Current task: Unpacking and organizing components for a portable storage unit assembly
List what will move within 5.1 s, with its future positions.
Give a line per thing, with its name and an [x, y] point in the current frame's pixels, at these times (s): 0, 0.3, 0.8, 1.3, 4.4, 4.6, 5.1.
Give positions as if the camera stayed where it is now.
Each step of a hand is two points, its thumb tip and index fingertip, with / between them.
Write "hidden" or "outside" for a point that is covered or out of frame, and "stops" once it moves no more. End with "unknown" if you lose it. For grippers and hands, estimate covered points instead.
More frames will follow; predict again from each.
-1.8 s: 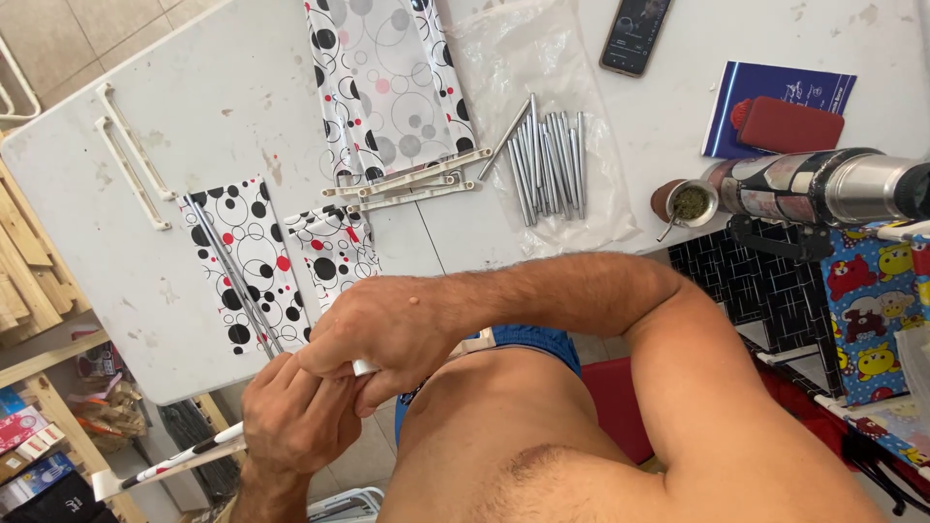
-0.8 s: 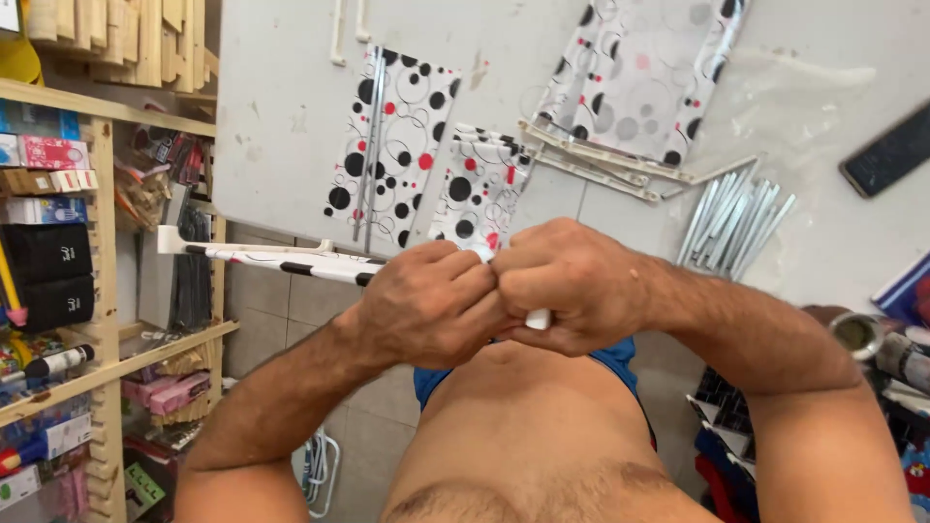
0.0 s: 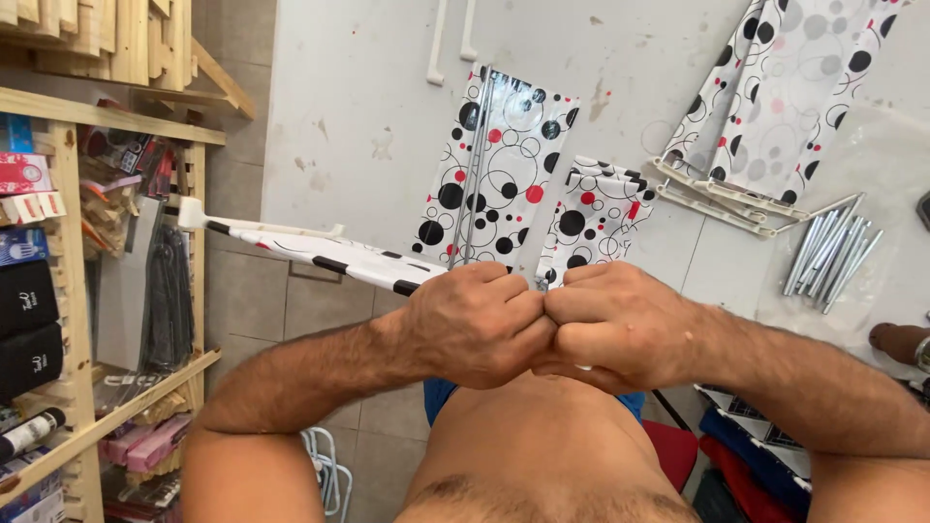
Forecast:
white dotted fabric shelf cover: [363, 266] [239, 273] [330, 242] [328, 224] [683, 330] [622, 307] [536, 291]
white plastic end bracket: [581, 366] [625, 303] [597, 72] [518, 21] [454, 11] stops
white plastic end bracket: [262, 225] [114, 260] [185, 314] hidden [473, 349] [435, 331] [368, 261]
left hand: [540, 332]/[527, 328] [418, 267]/[387, 274] [306, 287]/[300, 297] [294, 311]/[301, 334] [438, 350]/[468, 298] [411, 288]/[447, 262] [385, 295]/[390, 307]
right hand: [531, 357]/[580, 353] [614, 370]/[683, 367] [664, 19]/[672, 29] outside [895, 353]/[895, 357] [795, 323]/[793, 328] [662, 298]/[661, 309]

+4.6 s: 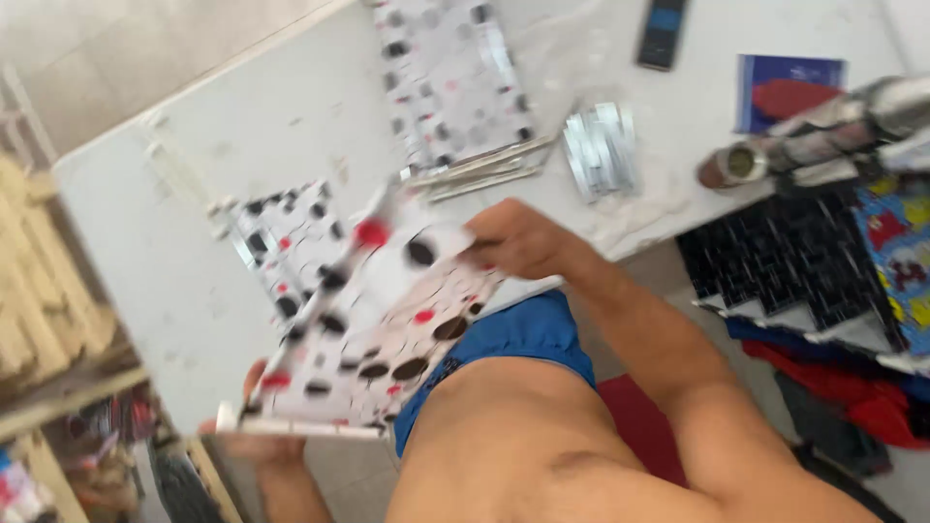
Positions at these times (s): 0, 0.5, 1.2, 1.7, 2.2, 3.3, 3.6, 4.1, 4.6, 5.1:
white dotted fabric shelf cover: [381, 320] [359, 339] [348, 260] [414, 146] [332, 248] [317, 264] stops
white plastic end bracket: [302, 426] [237, 403] outside [225, 459] [245, 412] stops
long metal rod: hidden hidden [127, 455] [149, 392] [167, 340] stops
long metal rod: hidden hidden [235, 493] [210, 342] [239, 299] stops
pair of long metal rods: [254, 269] [254, 269] [254, 269] [254, 269] [254, 269] [256, 274] [247, 269] [195, 298] [116, 291] [344, 196]
left hand: [222, 411]/[266, 367] [257, 421]/[271, 427] outside [221, 450]/[240, 449] [311, 383]/[321, 390] [316, 330]/[281, 307] [287, 315]/[284, 308] [238, 325]/[240, 325] [183, 329]/[191, 333] [371, 317]/[366, 284]
right hand: [467, 253]/[465, 259] [462, 280]/[470, 289] [383, 190]/[380, 191] [468, 172]/[463, 141] [373, 271]/[377, 282] [362, 338]/[363, 345] [351, 369]/[361, 376] outside [263, 491]/[277, 473] [427, 312]/[424, 303]

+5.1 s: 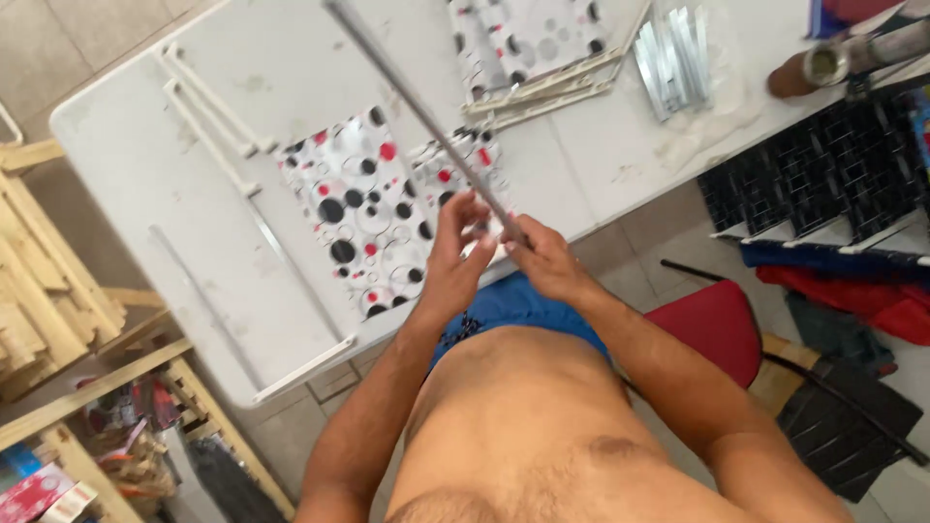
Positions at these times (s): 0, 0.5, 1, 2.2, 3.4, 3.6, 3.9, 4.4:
white plastic end bracket: [305, 370] [305, 370] [305, 370] [247, 305] [364, 240] [417, 232] [464, 205] [528, 165]
long metal rod: [205, 311] [205, 311] [205, 311] [133, 245] outside [410, 24] outside [721, 31]
long metal rod: [295, 270] [295, 270] [295, 270] [350, 159] [677, 36] [653, 60] [664, 24] hidden
pair of long metal rods: [424, 119] [658, 53] [635, 29] stops
left hand: [487, 240]/[474, 207] [520, 265]/[517, 246] [497, 288]/[490, 273] [292, 305]/[311, 305] [408, 254]/[425, 264] [461, 250]/[473, 264] [509, 224]/[520, 240] [523, 145]/[485, 106]
right hand: [513, 242]/[508, 234] [664, 129]/[674, 120] [642, 139]/[654, 127] [311, 287]/[304, 281] [664, 142]/[662, 150] [666, 129]/[664, 127] [656, 68]/[663, 48] outside/[681, 76]

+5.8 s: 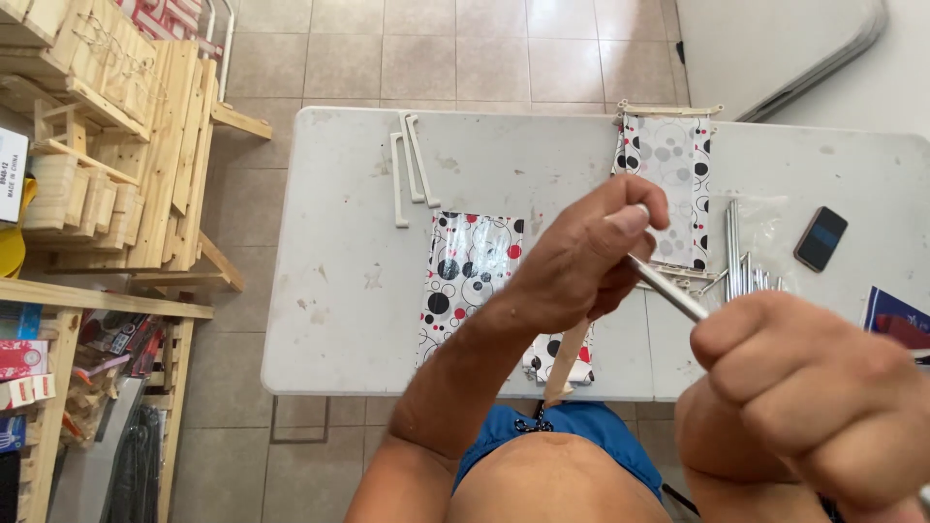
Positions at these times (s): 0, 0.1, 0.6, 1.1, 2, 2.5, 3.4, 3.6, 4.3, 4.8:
white plastic end bracket: [567, 353] [612, 209] [602, 321] [538, 296] [549, 398] [373, 239] [385, 162] stops
long metal rod: [690, 308] [702, 298] [808, 354] outside hidden hidden hidden hidden hidden hidden
dotted fabric shelf with rods: [673, 182] [673, 182] [673, 182] [673, 182] [673, 182] [673, 182] [673, 182] [673, 182] [685, 199] [694, 230]
white plastic end bracket: [670, 267] [670, 267] [670, 267] [670, 267] [670, 267] [670, 267] [670, 267] [670, 267] [675, 274] [764, 390]
left hand: [638, 211]/[662, 229] [631, 215]/[650, 216] [689, 199]/[689, 218] [527, 212]/[523, 201] [543, 400]/[539, 391] [386, 284]/[379, 270] [580, 448]/[596, 413] [728, 478]/[751, 459] [673, 380]/[649, 347] [669, 209]/[650, 184]
right hand: outside/[850, 446] [925, 459]/[861, 424] outside/[863, 409] [900, 321]/[919, 341] [723, 329]/[732, 317] [651, 426]/[648, 420] [683, 383]/[686, 380] [671, 293]/[673, 289] [721, 227]/[715, 231] [686, 281]/[657, 290]

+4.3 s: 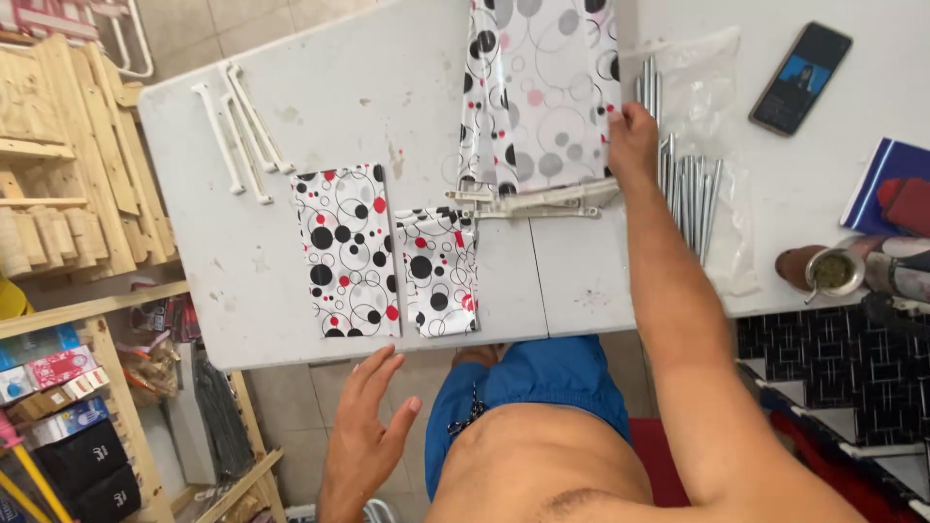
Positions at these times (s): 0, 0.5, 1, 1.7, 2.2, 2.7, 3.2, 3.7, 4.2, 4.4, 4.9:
dotted fabric shelf with rods: [552, 87] [498, 186] outside [311, 509] outside outside outside outside outside outside outside
white plastic end bracket: hidden hidden [545, 326] [473, 409] [293, 519] outside outside outside outside outside outside
white plastic end bracket: [549, 196] [613, 346] [463, 505] [248, 462] outside outside outside outside outside outside outside
left hand: [412, 394]/[401, 353] [238, 265]/[246, 217] outside/[254, 517] outside outside outside outside outside outside outside outside
right hand: [614, 112]/[609, 118] [530, 219]/[503, 234] [489, 321]/[481, 327] [542, 322]/[543, 320] outside outside outside outside outside outside outside

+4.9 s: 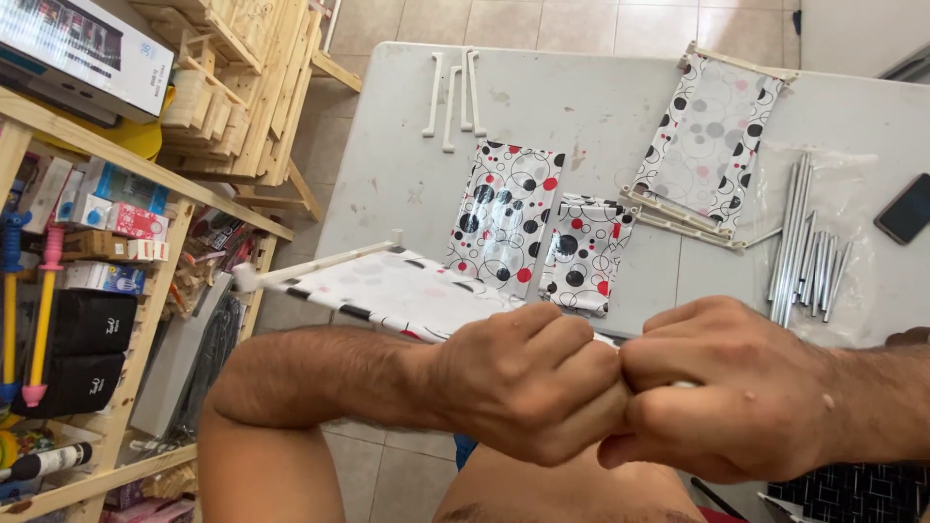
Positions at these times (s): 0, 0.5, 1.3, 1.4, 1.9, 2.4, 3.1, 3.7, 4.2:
dotted fabric shelf with rods: [400, 293] [472, 257] [396, 314] [407, 295] [429, 237] [354, 230] [385, 145] [524, 196] [666, 236]
white plastic end bracket: [680, 384] [560, 214] [560, 303] [581, 342] [612, 263] [606, 121] [489, 97] stops
white plastic end bracket: [320, 263] [400, 318] [330, 315] [332, 288] [337, 218] [358, 281] [339, 148] [431, 191] [496, 220]
left hand: [615, 395]/[572, 405] [454, 132]/[463, 144] [559, 308]/[537, 309] [577, 320]/[557, 313] [593, 244]/[578, 248] [288, 205]/[291, 229] [331, 134]/[335, 134] [455, 210]/[453, 214] [509, 227]/[510, 209]
right hand: [604, 448]/[650, 418] [622, 332]/[590, 327] [554, 339]/[519, 291] [571, 340]/[539, 309] [634, 260]/[642, 257] [635, 132]/[644, 135] [481, 144]/[468, 159] [563, 207]/[555, 205] [774, 238]/[782, 206]

